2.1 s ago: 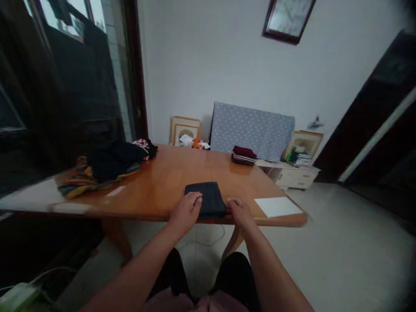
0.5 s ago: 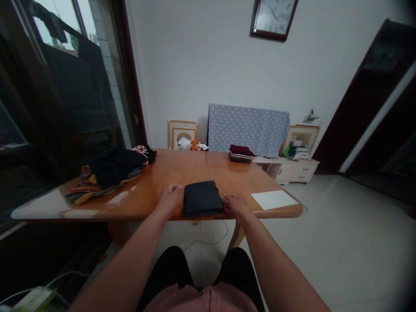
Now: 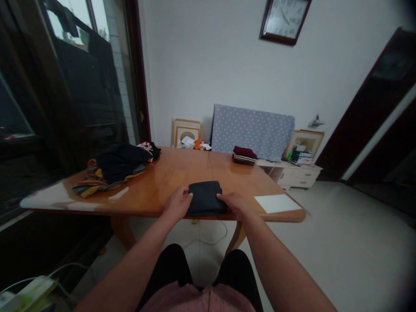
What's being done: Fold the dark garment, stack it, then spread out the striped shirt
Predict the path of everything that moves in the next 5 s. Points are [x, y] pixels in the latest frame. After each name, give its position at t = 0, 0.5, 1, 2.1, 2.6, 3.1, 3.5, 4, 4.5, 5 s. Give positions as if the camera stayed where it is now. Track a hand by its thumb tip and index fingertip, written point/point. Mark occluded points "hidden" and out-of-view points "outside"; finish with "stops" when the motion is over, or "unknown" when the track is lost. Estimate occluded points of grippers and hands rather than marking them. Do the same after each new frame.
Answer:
dark gray folded garment: [206, 197] [207, 192] [210, 193] [193, 200] [205, 184] [225, 173] [231, 167] [230, 166] [242, 150] [246, 140]
left hand: [192, 194]/[191, 192] [214, 201]/[213, 196] unknown
right hand: [218, 195]/[224, 201] [217, 198]/[221, 197] [218, 174]/[213, 183] [216, 194]/[212, 202] [215, 191]/[213, 192] [234, 172]/[233, 168] [240, 160]/[237, 161] [240, 164]/[237, 166] [251, 152]/[250, 155] [255, 143]/[254, 144]

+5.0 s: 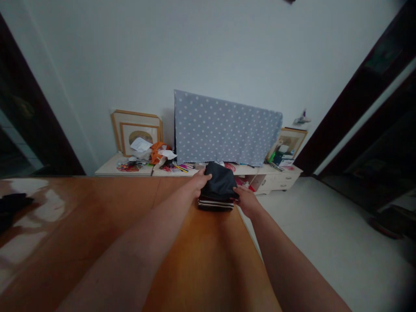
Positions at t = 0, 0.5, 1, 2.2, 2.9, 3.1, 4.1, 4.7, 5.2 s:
dark gray folded garment: [218, 181] [221, 183] [221, 182] [226, 184] [220, 183] [221, 182] [225, 181] [222, 183] [217, 186]
left hand: [217, 174]/[214, 169] [211, 178]/[210, 177] [212, 183]/[210, 176] [208, 167]/[213, 177] [202, 170]/[209, 177] [200, 169]/[208, 175] [219, 182]/[218, 167] [215, 199]/[219, 193] [209, 185]/[211, 181]
right hand: [233, 188]/[232, 187] [233, 188]/[231, 190] [233, 190]/[231, 189] [231, 182]/[229, 179] [229, 183]/[227, 182] [229, 183]/[227, 181] [235, 193]/[233, 180] [231, 211]/[230, 182] [228, 210]/[222, 201]

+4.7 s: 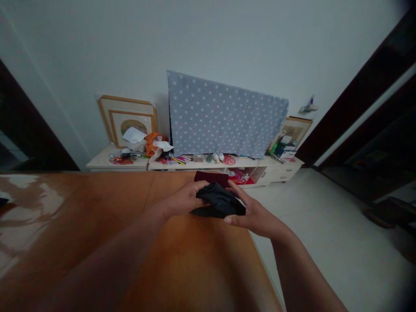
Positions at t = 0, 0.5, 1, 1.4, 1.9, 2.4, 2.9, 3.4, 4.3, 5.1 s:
dark gray folded garment: [219, 200] [212, 197] [217, 172] [216, 177] [215, 181] [215, 186] stops
left hand: [211, 204]/[216, 196] [204, 188]/[207, 181] [213, 175]/[212, 170] [212, 177]/[208, 173] [211, 181]/[209, 177] [208, 166]/[209, 162] [215, 182]/[212, 172] [215, 183]/[209, 172] [216, 182]/[208, 172] [139, 252]/[139, 241]
right hand: [230, 221]/[229, 184] [227, 217]/[220, 204] [233, 179]/[232, 180] [229, 183]/[230, 186] [233, 187]/[232, 190] [239, 180]/[235, 178] [230, 174]/[228, 171] [218, 181]/[219, 174] [218, 182]/[220, 175] [201, 178]/[204, 170]

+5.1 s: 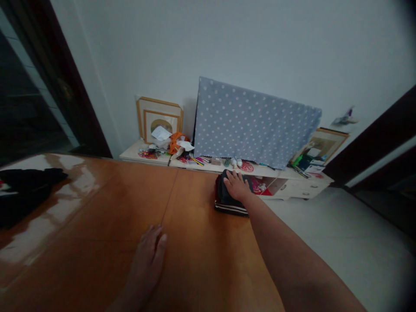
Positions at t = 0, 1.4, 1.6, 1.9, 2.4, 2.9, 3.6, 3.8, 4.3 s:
left hand: [165, 239]/[165, 229] [160, 244]/[165, 241] [144, 270]/[149, 267] outside outside unknown
right hand: [226, 179]/[228, 172] outside/[156, 295] outside/[149, 306] outside outside unknown

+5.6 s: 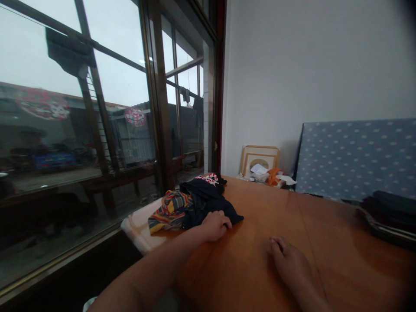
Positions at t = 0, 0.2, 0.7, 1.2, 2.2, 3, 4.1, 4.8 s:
multicolored striped shirt: [172, 211] [172, 211] [172, 211] [172, 211] [172, 211] [187, 205] [202, 196] [216, 219]
dark navy garment: [209, 204] [217, 213] [215, 211] [232, 227] [231, 191] stops
left hand: [226, 227]/[231, 227] [214, 204]/[216, 196] [212, 199]/[212, 197] [237, 230]/[230, 204] [229, 189]/[223, 185] [180, 197]/[179, 198] [192, 168]/[195, 171] [195, 203]/[193, 200]

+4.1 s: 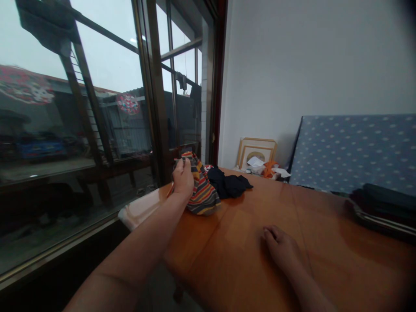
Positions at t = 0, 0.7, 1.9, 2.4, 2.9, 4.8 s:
multicolored striped shirt: [200, 186] [211, 208] [248, 255] [253, 223] hidden [268, 232]
dark navy garment: [228, 184] [228, 184] [228, 184] [228, 184] [228, 184] [205, 190]
blue denim garment: hidden hidden [195, 205] [192, 195] [183, 201] [193, 208]
left hand: [190, 159]/[194, 161] [192, 194]/[191, 190] [246, 228]/[254, 228] [206, 202]/[201, 205] [205, 199]/[207, 196] [202, 184]/[195, 178]
right hand: [267, 232]/[264, 231] [267, 231]/[264, 232] [266, 225]/[262, 223] [304, 224]/[303, 219] unknown

